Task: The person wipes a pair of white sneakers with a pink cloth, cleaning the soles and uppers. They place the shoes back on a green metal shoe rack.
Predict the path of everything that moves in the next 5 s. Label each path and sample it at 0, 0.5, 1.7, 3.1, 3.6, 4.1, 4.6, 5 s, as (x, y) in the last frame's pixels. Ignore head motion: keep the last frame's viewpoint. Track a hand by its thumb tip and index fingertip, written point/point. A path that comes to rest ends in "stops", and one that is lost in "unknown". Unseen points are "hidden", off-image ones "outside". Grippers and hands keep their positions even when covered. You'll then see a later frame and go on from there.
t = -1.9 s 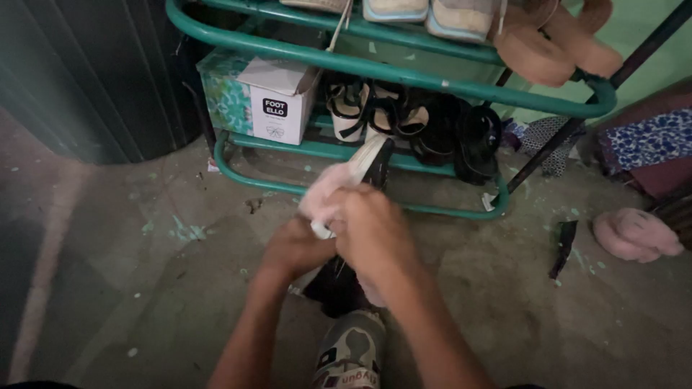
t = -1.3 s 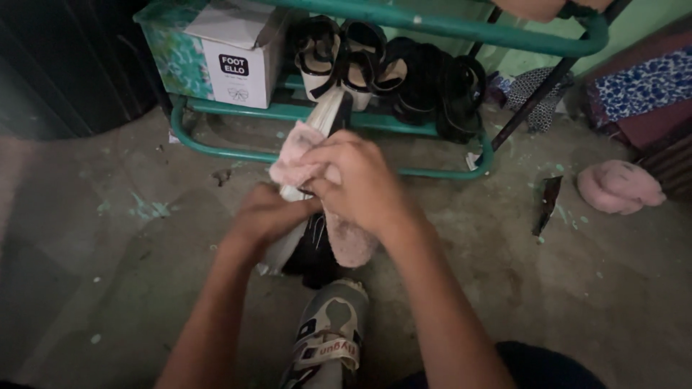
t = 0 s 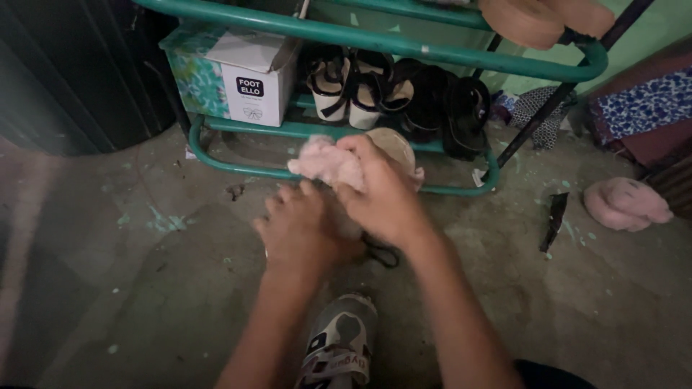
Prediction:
black sneaker with white sole: (357, 205) (324, 198) (329, 210) (333, 215) stops
pink cloth: (331, 165) (330, 152) (317, 183) (321, 133) (309, 170) (309, 136) (318, 197) (316, 146)
left hand: (355, 254)/(301, 190) (362, 212)/(287, 207) (369, 227)/(285, 180) (373, 235)/(291, 201) (375, 236)/(286, 203) (376, 235)/(293, 206) (371, 241)/(292, 206) (379, 239)/(298, 207)
right hand: (337, 185)/(340, 145) (343, 173)/(348, 144) (347, 206)/(333, 183) (332, 143)/(328, 124) (332, 188)/(322, 160) (325, 146)/(320, 130) (328, 217)/(311, 195) (331, 154)/(331, 131)

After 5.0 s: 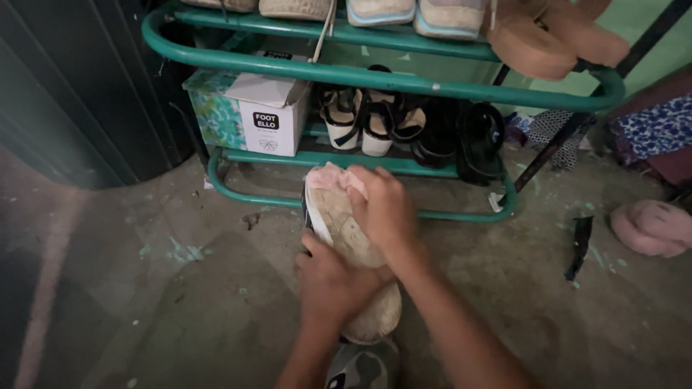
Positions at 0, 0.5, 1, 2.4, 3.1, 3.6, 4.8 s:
pink cloth: (336, 179) (347, 220) (347, 184) (336, 219) (342, 225) (343, 184) (339, 215)
left hand: (400, 270)/(319, 238) (397, 263)/(321, 232) (406, 268)/(309, 231) (397, 266)/(305, 224) (400, 269)/(312, 228) (399, 271)/(311, 228) (392, 269)/(301, 229)
right hand: (350, 187)/(350, 165) (360, 237)/(344, 224) (364, 193)/(353, 179) (360, 225)/(349, 210) (360, 238)/(359, 224) (359, 197)/(358, 170) (362, 227)/(346, 206)

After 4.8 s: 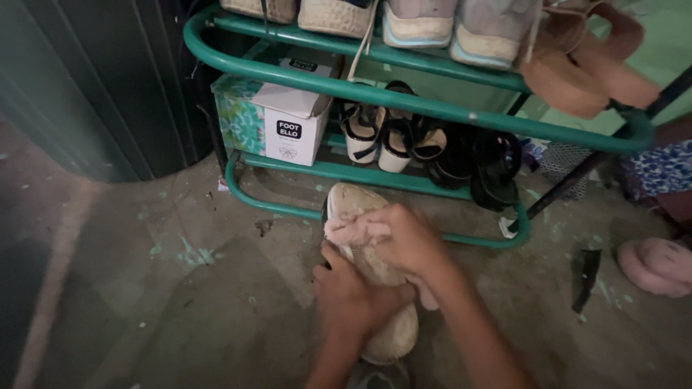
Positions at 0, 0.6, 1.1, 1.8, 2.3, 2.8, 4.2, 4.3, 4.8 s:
pink cloth: (357, 230) (350, 204) (355, 242) (366, 199) (364, 199) (368, 228) (366, 238) (370, 252) (352, 195)
right hand: (380, 244)/(364, 221) (361, 218)/(358, 191) (359, 257)/(359, 242) (380, 219)/(374, 190) (379, 221)/(375, 193) (376, 248)/(376, 218) (374, 247)/(366, 229) (380, 266)/(373, 251) (358, 195)/(358, 187)

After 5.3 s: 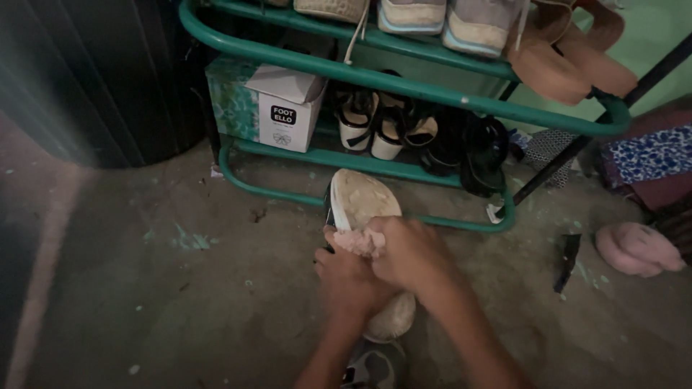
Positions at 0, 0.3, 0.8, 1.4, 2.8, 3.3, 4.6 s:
pink cloth: (360, 242) (363, 227) (356, 185) (366, 210) (360, 175) (370, 217) (369, 201)
left hand: (412, 278)/(321, 224) (413, 274)/(325, 227) (414, 272)/(326, 230) (416, 276)/(327, 225) (356, 232)/(336, 227) (356, 235)/(335, 234) (360, 229)/(341, 226)
right hand: (380, 260)/(368, 234) (364, 237)/(366, 213) (366, 194)/(366, 181) (375, 214)/(377, 196) (369, 187)/(374, 172) (372, 227)/(381, 214) (368, 211)/(376, 191)

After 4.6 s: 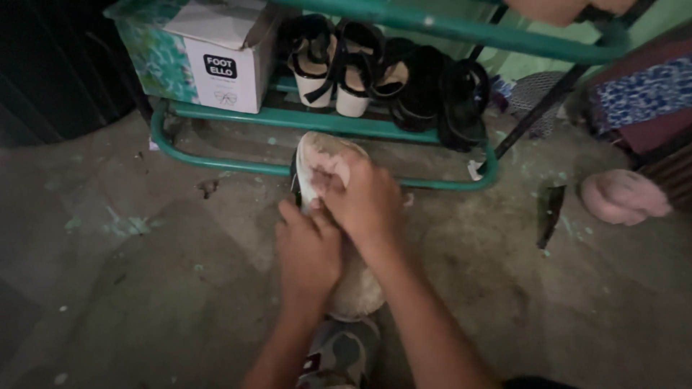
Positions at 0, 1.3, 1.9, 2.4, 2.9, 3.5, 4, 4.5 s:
pink cloth: (330, 169) (321, 162) (337, 186) (379, 239) (334, 181) (332, 177) (357, 218) (364, 223)
left hand: (319, 202)/(299, 200) (323, 205)/(306, 204) (327, 206)/(307, 212) (328, 211)/(307, 208) (325, 205)/(301, 201) (325, 203)/(306, 207) stops
right hand: (329, 180)/(338, 156) (327, 171)/(337, 149) (340, 182)/(348, 153) (361, 218)/(353, 191) (343, 171)/(336, 142) (345, 167)/(336, 143) (342, 188)/(331, 169) (344, 190)/(333, 172)

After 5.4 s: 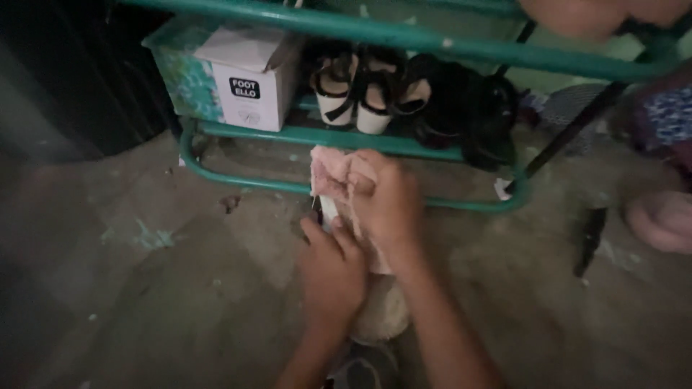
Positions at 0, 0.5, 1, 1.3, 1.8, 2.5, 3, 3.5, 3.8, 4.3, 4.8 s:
black sneaker with white sole: (361, 246) (370, 248) (371, 252) (371, 254) (372, 251) stops
pink cloth: (341, 184) (351, 199) (350, 194) (344, 183) (356, 188) (368, 205) (425, 291) (372, 206) (431, 300) (370, 196) (392, 260)
left hand: (341, 223)/(323, 220) (349, 224)/(330, 226) (348, 226)/(328, 228) (351, 227)/(327, 224) (348, 227)/(324, 219) (351, 232)/(329, 225) (354, 248)/(337, 232) (353, 250)/(334, 223) (351, 250)/(325, 225) (352, 248)/(333, 223) (349, 247)/(334, 226)
right hand: (359, 181)/(359, 155) (365, 189)/(365, 163) (363, 203)/(364, 173) (359, 200)/(358, 167) (360, 201)/(375, 181) (379, 198)/(373, 170) (388, 255)/(373, 241) (373, 196)/(368, 174) (395, 268)/(386, 262) (376, 200)/(369, 174) (382, 225)/(371, 208)

